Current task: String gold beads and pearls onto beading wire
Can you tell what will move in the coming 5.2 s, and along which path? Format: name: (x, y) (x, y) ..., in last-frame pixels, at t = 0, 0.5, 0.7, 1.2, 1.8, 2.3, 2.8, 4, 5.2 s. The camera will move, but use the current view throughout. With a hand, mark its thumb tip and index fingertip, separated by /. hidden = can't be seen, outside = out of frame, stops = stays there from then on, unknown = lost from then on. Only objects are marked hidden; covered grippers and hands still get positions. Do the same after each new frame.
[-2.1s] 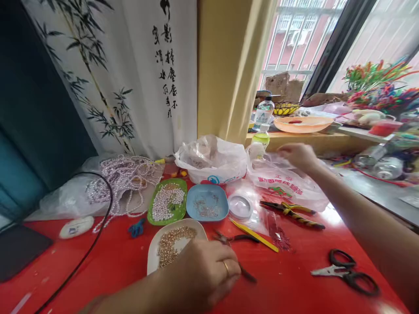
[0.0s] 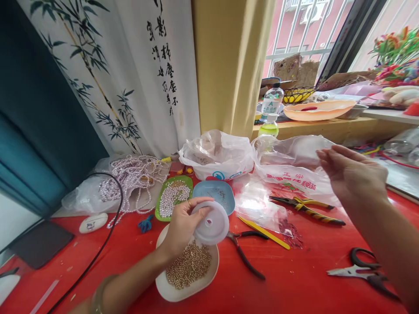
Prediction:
clear plastic wire spool: (211, 222) (209, 220) (212, 224) (220, 228) (210, 222) (214, 228) (216, 223) (202, 214) (204, 218)
thin beading wire strand: hidden hidden hidden hidden hidden (226, 209) hidden (224, 219) (221, 227)
left hand: (194, 207)/(195, 200) (190, 203)/(190, 200) (192, 205)/(192, 203) (197, 212)/(198, 206) (194, 206)/(195, 201) (197, 209)/(201, 204) (195, 210)/(197, 198) (182, 201)/(185, 193) (180, 205)/(186, 195)

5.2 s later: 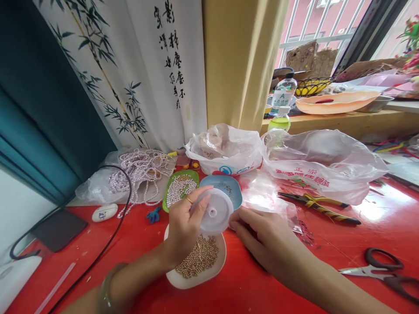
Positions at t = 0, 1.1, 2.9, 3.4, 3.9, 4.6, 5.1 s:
clear plastic wire spool: (213, 212) (271, 193) (266, 205) stops
thin beading wire strand: (230, 222) hidden (225, 168) (221, 173) (220, 173) (220, 174) (221, 177)
left hand: (189, 199)/(194, 189) (250, 185)/(244, 177) (205, 168)/(204, 171) (201, 170)/(200, 173) (200, 173)/(200, 176) (200, 173)/(200, 176) (202, 178)/(202, 182)

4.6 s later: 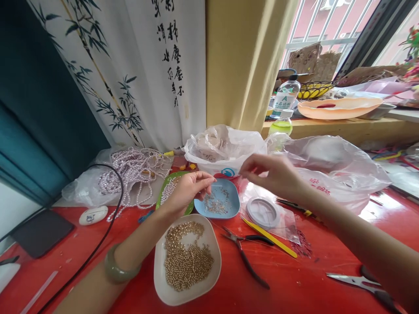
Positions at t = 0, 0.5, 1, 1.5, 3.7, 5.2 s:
thin beading wire strand: (219, 180) (220, 183) (221, 192) (222, 192) (223, 198) (227, 205)
left hand: (197, 178)/(197, 181) (200, 184)/(199, 187) (202, 189)/(201, 192) (203, 190)/(201, 193) (204, 194)/(203, 196) (209, 200)/(206, 203)
right hand: (228, 170)/(227, 172) (238, 139)/(233, 137) (273, 230)/(265, 232) (277, 229)/(279, 238) outside (341, 223)/(335, 210)

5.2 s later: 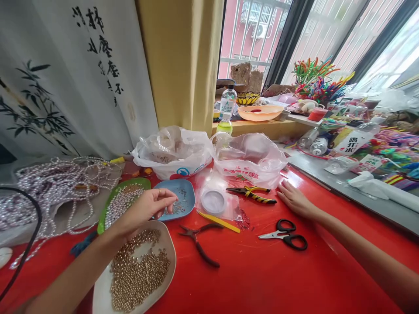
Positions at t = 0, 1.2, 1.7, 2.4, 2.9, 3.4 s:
black-handled scissors: (283, 235) (283, 235) (285, 241) (291, 293) stops
thin beading wire strand: (178, 198) (178, 198) (178, 197) (173, 195) (170, 194) (166, 191)
left hand: (161, 198)/(159, 201) (160, 198)/(159, 201) (160, 197)/(159, 201) (154, 196)/(152, 199) (150, 193)/(149, 195) (145, 191)/(145, 194)
right hand: (260, 194)/(257, 185) (262, 218)/(260, 208) (281, 236)/(267, 237) (273, 224)/(268, 213) (242, 307)/(228, 257) (234, 256)/(225, 208)

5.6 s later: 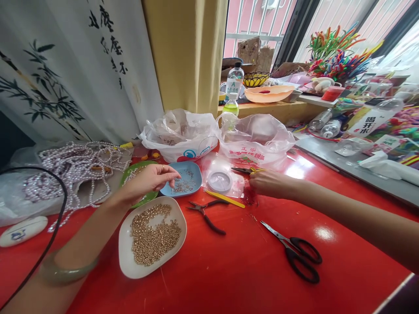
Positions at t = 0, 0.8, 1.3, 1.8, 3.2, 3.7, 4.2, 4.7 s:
right hand: (238, 187)/(240, 195) (247, 202)/(246, 207) (231, 181)/(231, 187) (249, 191)/(247, 195) (227, 224)/(233, 232) (212, 221)/(218, 226) (223, 223)/(227, 232) (254, 171)/(255, 179)

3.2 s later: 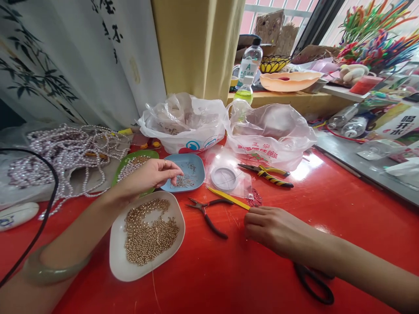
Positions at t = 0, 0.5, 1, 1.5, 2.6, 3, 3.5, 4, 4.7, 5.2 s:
thin beading wire strand: (184, 174) (184, 172) (184, 172) (179, 166) (183, 172) (182, 171) (181, 170) (182, 169) (183, 171) (185, 173)
right hand: (232, 229)/(237, 238) (215, 224)/(221, 230) (227, 227)/(231, 236) (268, 172)/(269, 181) (215, 127)/(206, 122) (235, 254)/(230, 232) (240, 232)/(237, 239) (224, 210)/(225, 220) (234, 226)/(235, 235) (244, 234)/(241, 244)

